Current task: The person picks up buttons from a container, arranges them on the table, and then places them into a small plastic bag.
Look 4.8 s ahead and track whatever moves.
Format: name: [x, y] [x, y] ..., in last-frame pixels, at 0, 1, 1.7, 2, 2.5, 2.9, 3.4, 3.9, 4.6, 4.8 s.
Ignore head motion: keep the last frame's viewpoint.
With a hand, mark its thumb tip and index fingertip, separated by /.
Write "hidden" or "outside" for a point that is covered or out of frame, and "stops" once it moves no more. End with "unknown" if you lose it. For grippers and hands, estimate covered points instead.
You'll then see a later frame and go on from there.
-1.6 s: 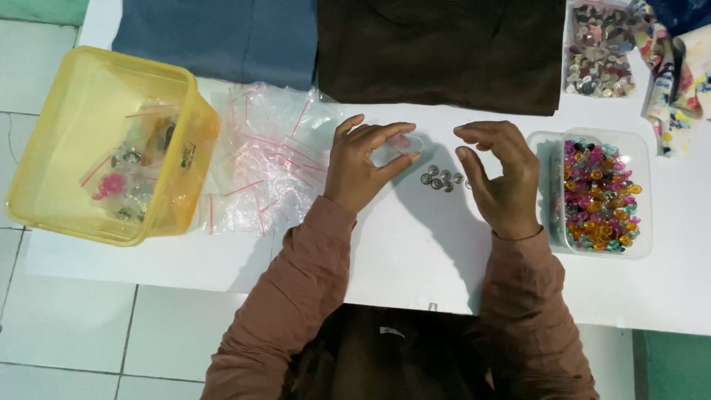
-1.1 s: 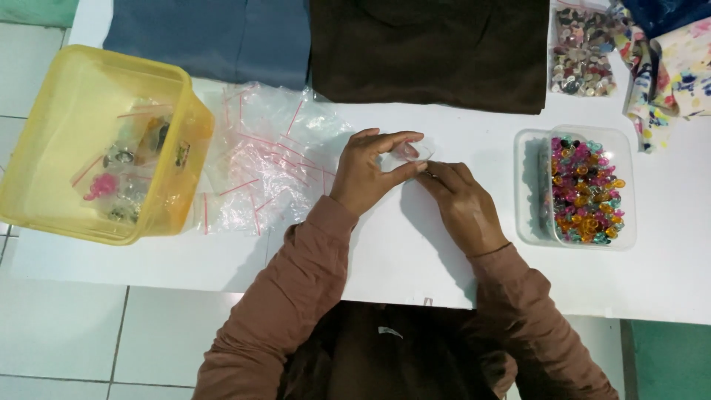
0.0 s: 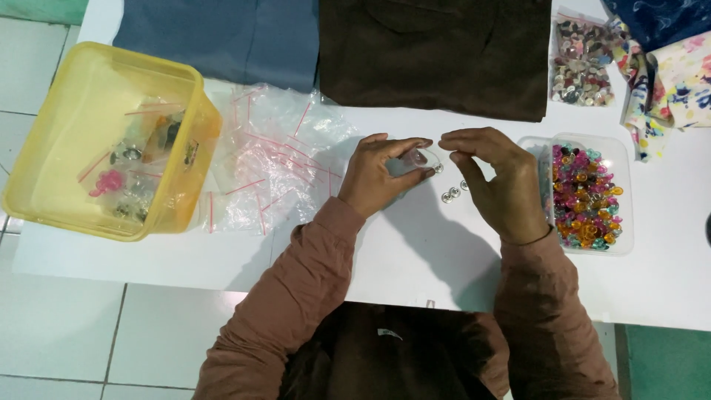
bunch of silver buttons: [453, 191] [453, 191] [453, 191] [453, 191] [453, 187] [453, 185] [453, 182] [462, 179] [475, 175] [469, 166]
right hand: [452, 152]/[441, 146] [456, 183]/[448, 182] [431, 158]/[429, 152] [446, 156]/[438, 149] [444, 188]/[434, 189] [445, 186]/[437, 185] [451, 183]/[447, 175] [446, 184]/[442, 179] [466, 172]/[465, 169] [460, 161]/[461, 154]

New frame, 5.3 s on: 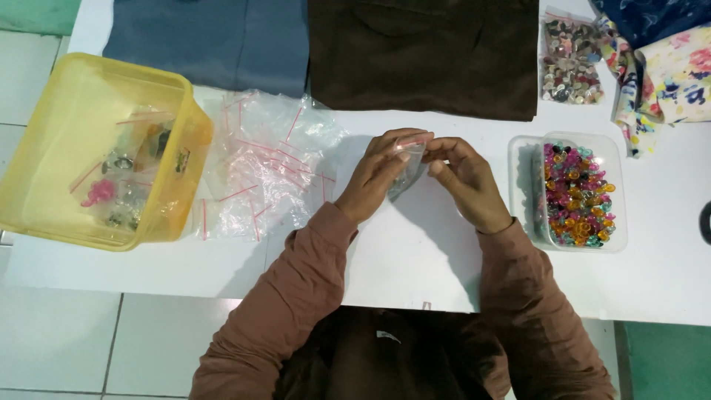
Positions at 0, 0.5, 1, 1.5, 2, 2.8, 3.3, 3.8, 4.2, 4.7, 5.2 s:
small clear zip bag: [408, 164] [412, 171] [415, 176] [415, 177] [424, 153] [416, 173] [415, 176] [428, 159] [410, 157] [417, 173] [416, 182]
bunch of silver buttons: [400, 182] [409, 184] [412, 189] [413, 189] [428, 151] [422, 167] [417, 178] [424, 165] [415, 159] [420, 176] [416, 192]
left hand: [408, 153]/[428, 137] [416, 149]/[421, 147] [423, 162]/[422, 155] [425, 162]/[423, 160] [400, 135]/[411, 136] [417, 158]/[419, 139] [414, 157]/[418, 142] [402, 146]/[404, 132] [407, 151]/[397, 118] [419, 158]/[422, 148] [420, 161]/[421, 159]
right hand: [431, 162]/[425, 145] [421, 170]/[422, 163] [432, 161]/[432, 161] [432, 163]/[432, 167] [449, 154]/[448, 151] [440, 155]/[437, 153] [430, 160]/[430, 160] [435, 157]/[439, 155] [412, 187]/[418, 165] [438, 156]/[437, 154] [428, 162]/[432, 163]

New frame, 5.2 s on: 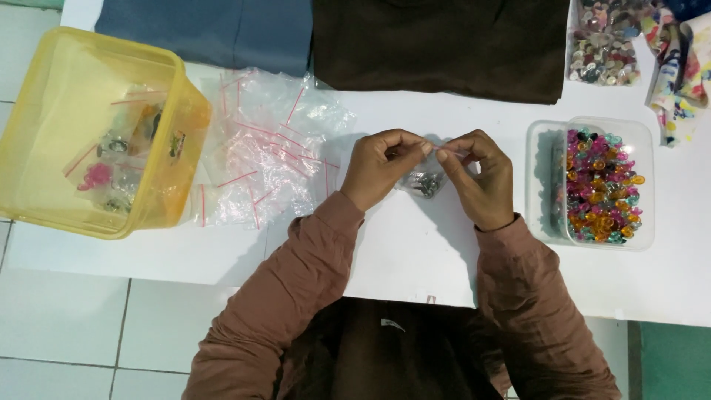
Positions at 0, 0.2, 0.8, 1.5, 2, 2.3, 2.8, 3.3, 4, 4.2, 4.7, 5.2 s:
small clear zip bag: [423, 171] [422, 170] [438, 150] [435, 127] [430, 128] [425, 138] [432, 155] [429, 148] [449, 121] [420, 134] [438, 151] [430, 162]
bunch of silver buttons: [423, 182] [422, 183] [434, 170] [436, 145] [433, 151] [439, 152] [443, 160] [442, 148] [458, 129] [426, 141] [436, 166] [429, 171]
left hand: [428, 149]/[429, 147] [425, 149]/[427, 147] [429, 156]/[431, 133] [432, 155]/[427, 124] [426, 145]/[426, 123] [433, 157]/[430, 128] [427, 153]/[430, 130] [433, 164]/[434, 133] [401, 124]/[405, 113] [418, 138]/[418, 119] [432, 158]/[442, 138] [439, 151]/[440, 143]
right hand: [437, 150]/[441, 151] [437, 150]/[442, 152] [450, 143]/[449, 145] [435, 153]/[442, 147] [437, 151]/[439, 153] [452, 144]/[449, 137] [470, 136]/[464, 123] [443, 153]/[456, 124] [471, 135]/[477, 127] [424, 165]/[430, 157] [460, 140]/[457, 138] [445, 149]/[447, 147]

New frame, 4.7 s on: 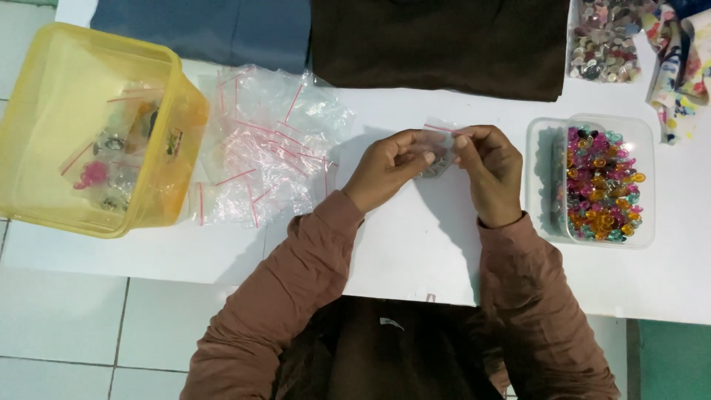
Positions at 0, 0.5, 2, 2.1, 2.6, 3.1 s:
small clear zip bag: [438, 149] [430, 160] [429, 146] [429, 146] [421, 152] [61, 139]
bunch of silver buttons: [435, 164] [429, 170] [417, 161] [419, 160] [281, 150] [60, 133]
left hand: [432, 156]/[442, 136] [439, 149]/[440, 141] [422, 126]/[427, 121] [422, 127]/[427, 122] [405, 147]/[407, 138] [39, 182]/[45, 170]
right hand: [460, 138]/[457, 136] [445, 147]/[447, 145] [418, 166]/[430, 153] [421, 165]/[430, 152] [419, 164]/[427, 158] [129, 120]/[87, 111]

